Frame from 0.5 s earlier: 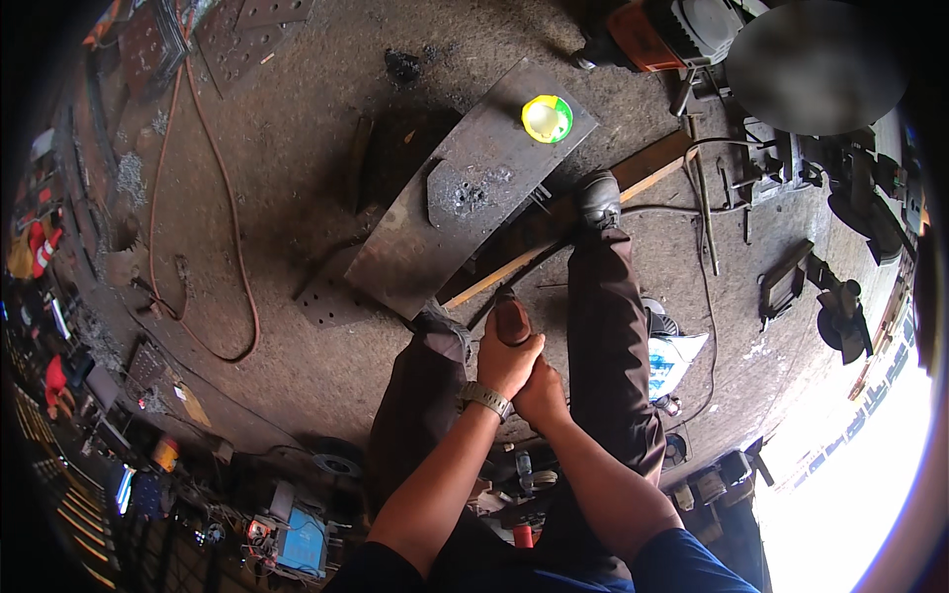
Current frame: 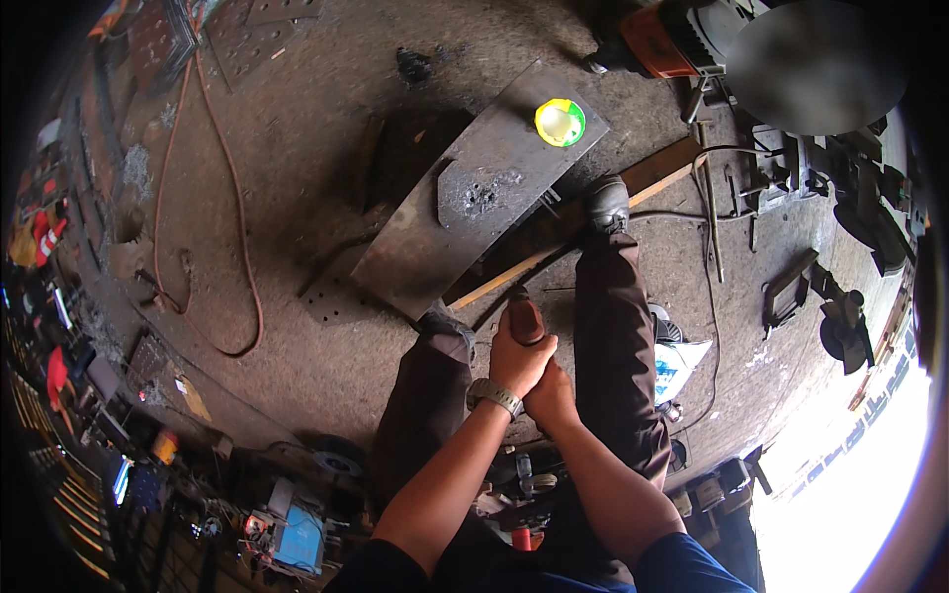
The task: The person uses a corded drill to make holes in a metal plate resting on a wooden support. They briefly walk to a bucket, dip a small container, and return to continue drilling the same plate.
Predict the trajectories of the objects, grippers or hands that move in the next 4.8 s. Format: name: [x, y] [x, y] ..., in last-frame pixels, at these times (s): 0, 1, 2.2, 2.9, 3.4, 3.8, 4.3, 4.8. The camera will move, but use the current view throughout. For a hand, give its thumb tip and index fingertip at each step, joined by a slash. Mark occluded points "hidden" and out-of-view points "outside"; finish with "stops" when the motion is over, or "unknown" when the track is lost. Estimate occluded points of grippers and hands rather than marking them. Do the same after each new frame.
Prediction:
reddish-brown corded drill: [525, 319] [610, 170] [511, 235] [506, 219] [514, 228] [511, 232] stops
left hand: [556, 338]/[516, 306] [660, 205]/[589, 145] [554, 253]/[499, 224] [554, 240]/[482, 215] [565, 248]/[479, 215] [553, 250]/[477, 222] stops
right hand: [515, 374]/[535, 355] [594, 273]/[613, 228] [524, 327]/[538, 278] [519, 306]/[528, 266] [530, 308]/[537, 270] [526, 320]/[544, 278] [520, 317]/[541, 278] [519, 320]/[538, 284]

